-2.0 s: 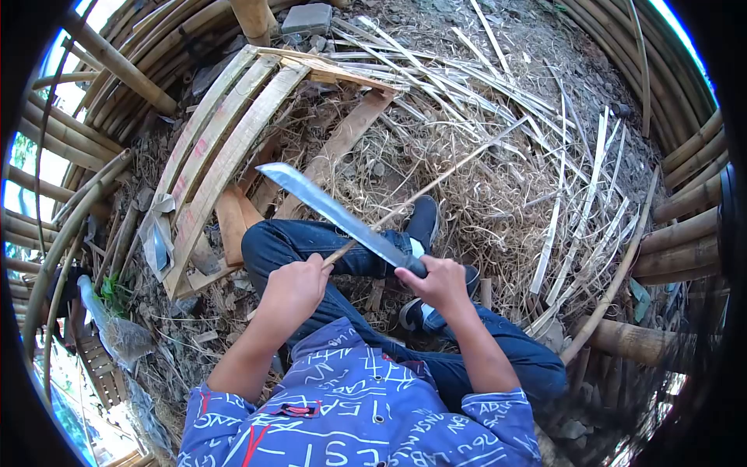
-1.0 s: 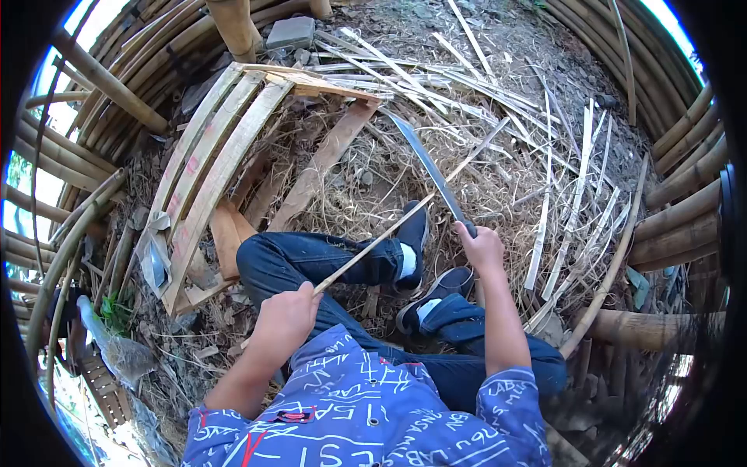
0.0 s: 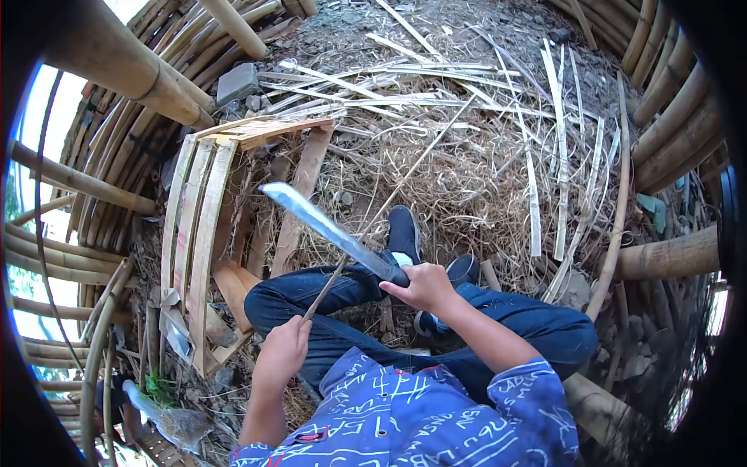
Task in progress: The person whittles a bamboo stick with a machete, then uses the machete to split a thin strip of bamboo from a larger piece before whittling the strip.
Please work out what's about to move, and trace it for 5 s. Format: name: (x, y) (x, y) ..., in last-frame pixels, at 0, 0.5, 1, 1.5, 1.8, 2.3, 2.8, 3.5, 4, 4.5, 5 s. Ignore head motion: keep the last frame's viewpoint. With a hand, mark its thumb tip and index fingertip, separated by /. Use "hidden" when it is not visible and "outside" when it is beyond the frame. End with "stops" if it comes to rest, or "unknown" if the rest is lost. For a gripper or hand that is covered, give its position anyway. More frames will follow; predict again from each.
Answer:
machete with black handle: (341, 238) (381, 191) (400, 175) (391, 181) (389, 185) (401, 174) (412, 209) (424, 195) (432, 193) (435, 191) (453, 189)
long thin bamboo strip: (385, 207) (378, 198) (384, 205) (375, 207) (374, 208) (366, 212) (390, 250) (386, 245) (374, 250) (375, 252) (359, 257)
left hand: (308, 319)/(301, 329) (302, 317)/(294, 325) (309, 331)/(303, 337) (294, 340)/(289, 348) (291, 337)/(286, 344) (278, 350)/(273, 356) (282, 374)/(279, 376) (271, 371)/(267, 376) (255, 374)/(251, 380) (255, 374)/(250, 378) (225, 374)/(217, 380)
right hand: (382, 285)/(408, 280) (406, 237)/(424, 247) (431, 206)/(451, 214) (421, 221)/(444, 227) (416, 226)/(442, 230) (430, 206)/(455, 213) (442, 233)/(467, 234) (451, 223)/(474, 228) (455, 222)/(478, 228) (461, 216)/(485, 223) (479, 208)/(504, 213)

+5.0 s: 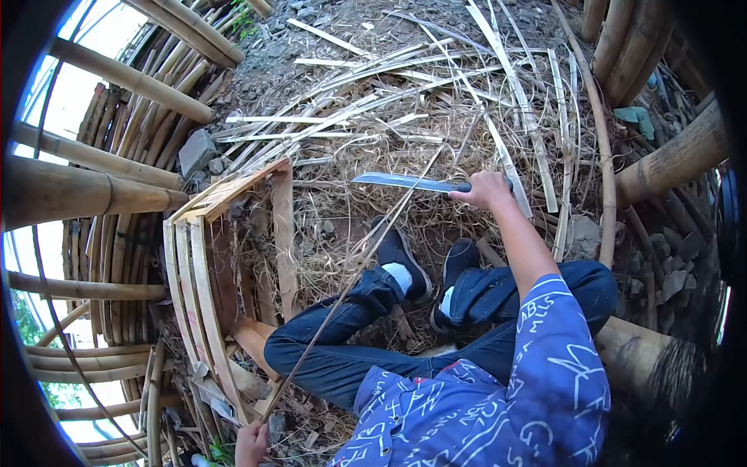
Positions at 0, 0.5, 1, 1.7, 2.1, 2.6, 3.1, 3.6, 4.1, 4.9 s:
machete with black handle: (418, 183) (417, 179) (424, 166) (414, 139) (434, 125) (485, 102) (532, 56) (449, 95) (429, 122) (505, 69)
long thin bamboo strip: (354, 280) (345, 286) (340, 288) (332, 257) (332, 251) (310, 240) (294, 212) (284, 207) (274, 201) (328, 250)
left hand: (265, 424)/(261, 431) (257, 436)/(259, 435) (261, 440)/(263, 441) (268, 420)/(270, 415) (257, 425)/(260, 424) (251, 403)/(252, 414) (255, 390)/(257, 403) (244, 383)/(247, 398) (242, 379)/(243, 397) (232, 407)/(228, 415)
right hand: (449, 193)/(480, 187) (456, 187)/(485, 179) (462, 183)/(492, 182) (449, 174)/(473, 193) (477, 158)/(503, 161) (519, 137)/(541, 158) (556, 108)/(562, 143) (498, 145)/(521, 166) (489, 170)/(512, 197) (541, 98)/(553, 128)

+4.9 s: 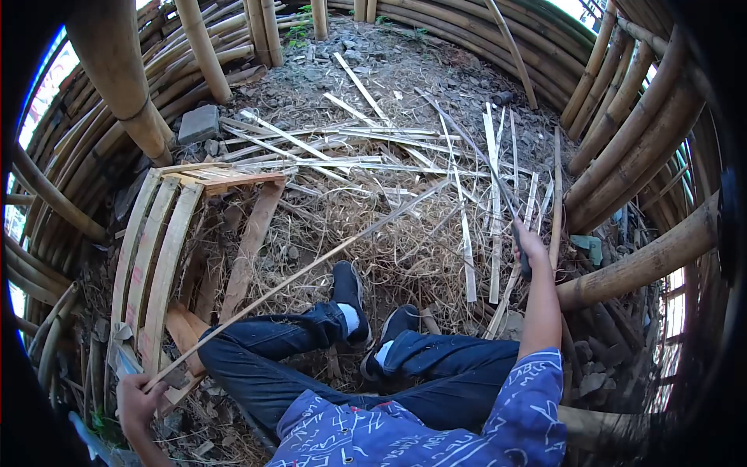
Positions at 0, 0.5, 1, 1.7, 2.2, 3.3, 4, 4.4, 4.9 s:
machete with black handle: (500, 181) (514, 196) (380, 212) (287, 316) (330, 303) (343, 294) (319, 290) (329, 284) (341, 275)
long thin bamboo strip: (306, 270) (184, 174) (306, 220) (385, 227) (392, 250) (406, 264) (390, 244) (388, 246) (393, 253)
left hand: (159, 383)/(149, 390) (122, 329)/(124, 363) (205, 341)/(196, 363) (321, 380)/(313, 379) (326, 390)/(310, 387) (315, 375)/(310, 382) (316, 372)/(314, 389) (314, 371)/(310, 388) (306, 381)/(304, 397)
right hand: (517, 211)/(518, 235) (523, 222)/(519, 247) (417, 277)/(422, 296) (343, 360)/(364, 356) (382, 337)/(412, 328) (392, 325)/(426, 319) (374, 343)/(395, 337) (381, 326)/(411, 318) (402, 308)/(433, 300)

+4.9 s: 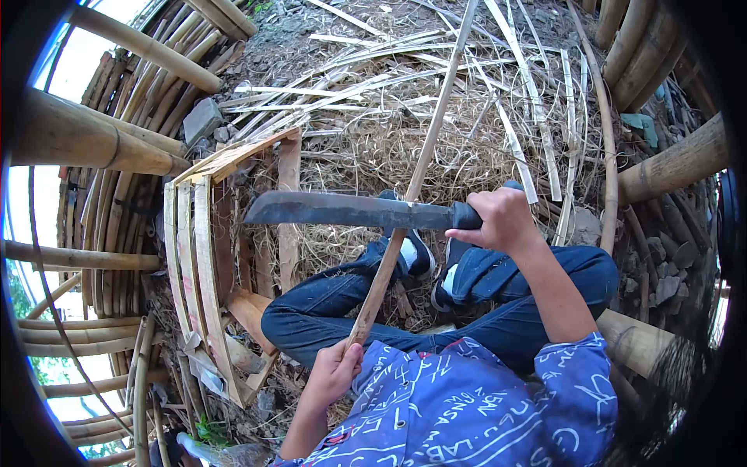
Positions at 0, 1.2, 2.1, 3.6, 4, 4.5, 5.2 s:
machete with black handle: (368, 211) (447, 103) (456, 104) (329, 264) (336, 270) (391, 204) (366, 224)
long thin bamboo strip: (421, 169) (435, 178) (423, 179) (431, 159) (436, 185) (429, 185) (422, 200)
left hand: (358, 340)/(360, 356) (343, 357)/(342, 372) (341, 354)/(338, 366) (378, 312)/(378, 324) (375, 309)/(371, 310) (368, 308)/(361, 315) (364, 310)/(358, 317)
right hand: (447, 232)/(482, 214) (492, 165)/(518, 171) (499, 169)/(522, 174) (397, 299)/(425, 290) (393, 299)/(424, 295) (431, 259)/(450, 262) (413, 266)/(431, 270)

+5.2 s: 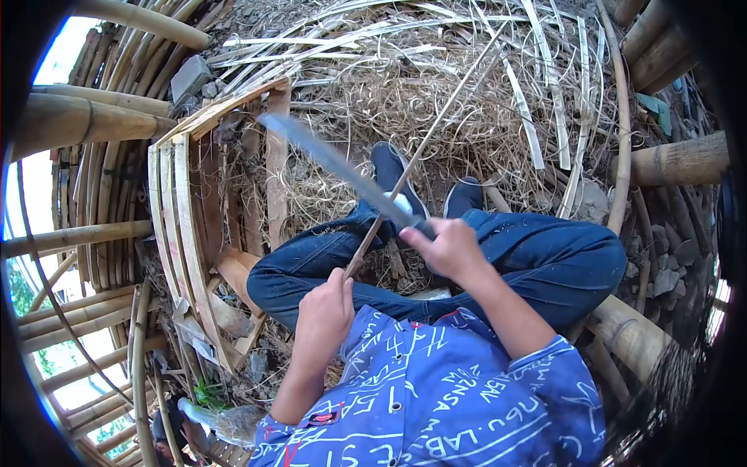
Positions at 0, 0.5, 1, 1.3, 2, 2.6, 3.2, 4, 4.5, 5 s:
machete with black handle: (354, 179) (375, 154) (363, 150) (362, 158) (369, 150) (397, 115) (401, 117) (335, 207) (359, 188) (365, 172)
long thin bamboo strip: (418, 154) (406, 154) (397, 157) (397, 151) (388, 165) (387, 175) (387, 180) (395, 185) (383, 182) (379, 181)
left hand: (348, 276)/(342, 283) (336, 283)/(330, 292) (331, 283)/(325, 290) (331, 276)/(325, 284) (320, 303)/(313, 312) (311, 326)/(308, 335) (306, 332)/(307, 345) (328, 327)/(304, 336) (314, 324)/(298, 334) (304, 324)/(300, 341)
right hand: (405, 228)/(425, 233) (413, 199)/(438, 209) (402, 201)/(430, 208) (406, 212)/(433, 220) (419, 183)/(450, 184) (439, 141)/(466, 148) (430, 158)/(449, 175) (382, 244)/(411, 245) (403, 222)/(435, 222) (413, 201)/(444, 204)

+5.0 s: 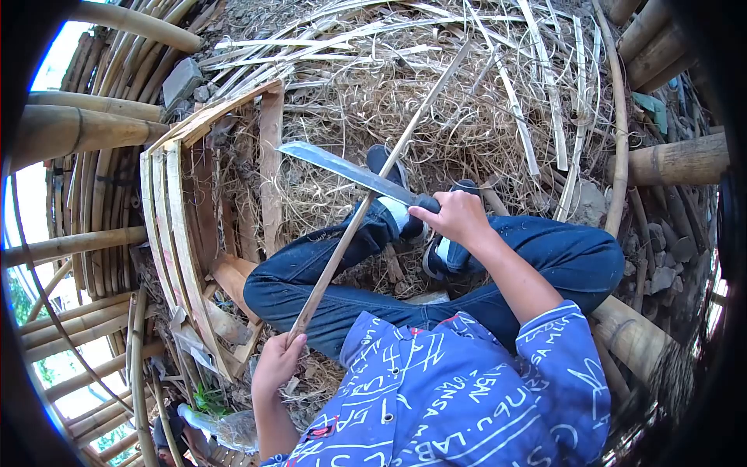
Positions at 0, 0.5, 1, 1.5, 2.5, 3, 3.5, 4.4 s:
machete with black handle: (362, 177) (408, 109) (370, 138) (414, 97) (478, 76) (415, 90) (532, 60) (431, 239)
long thin bamboo strip: (376, 187) (367, 186) (372, 181) (359, 195) (356, 217) (345, 175) (312, 135) (343, 135)
left hand: (303, 334)/(300, 350) (287, 340)/(285, 355) (289, 334)/(287, 350) (267, 351)/(265, 366) (250, 367)/(249, 377) (245, 358)/(246, 369) (213, 409)/(219, 409) (329, 267)/(311, 270)
right hand: (411, 207)/(443, 209) (443, 139)/(471, 147) (420, 167)/(450, 169) (449, 125)/(477, 136) (502, 111)/(522, 130) (466, 135)/(495, 139) (548, 88)/(567, 114) (435, 230)/(441, 254)

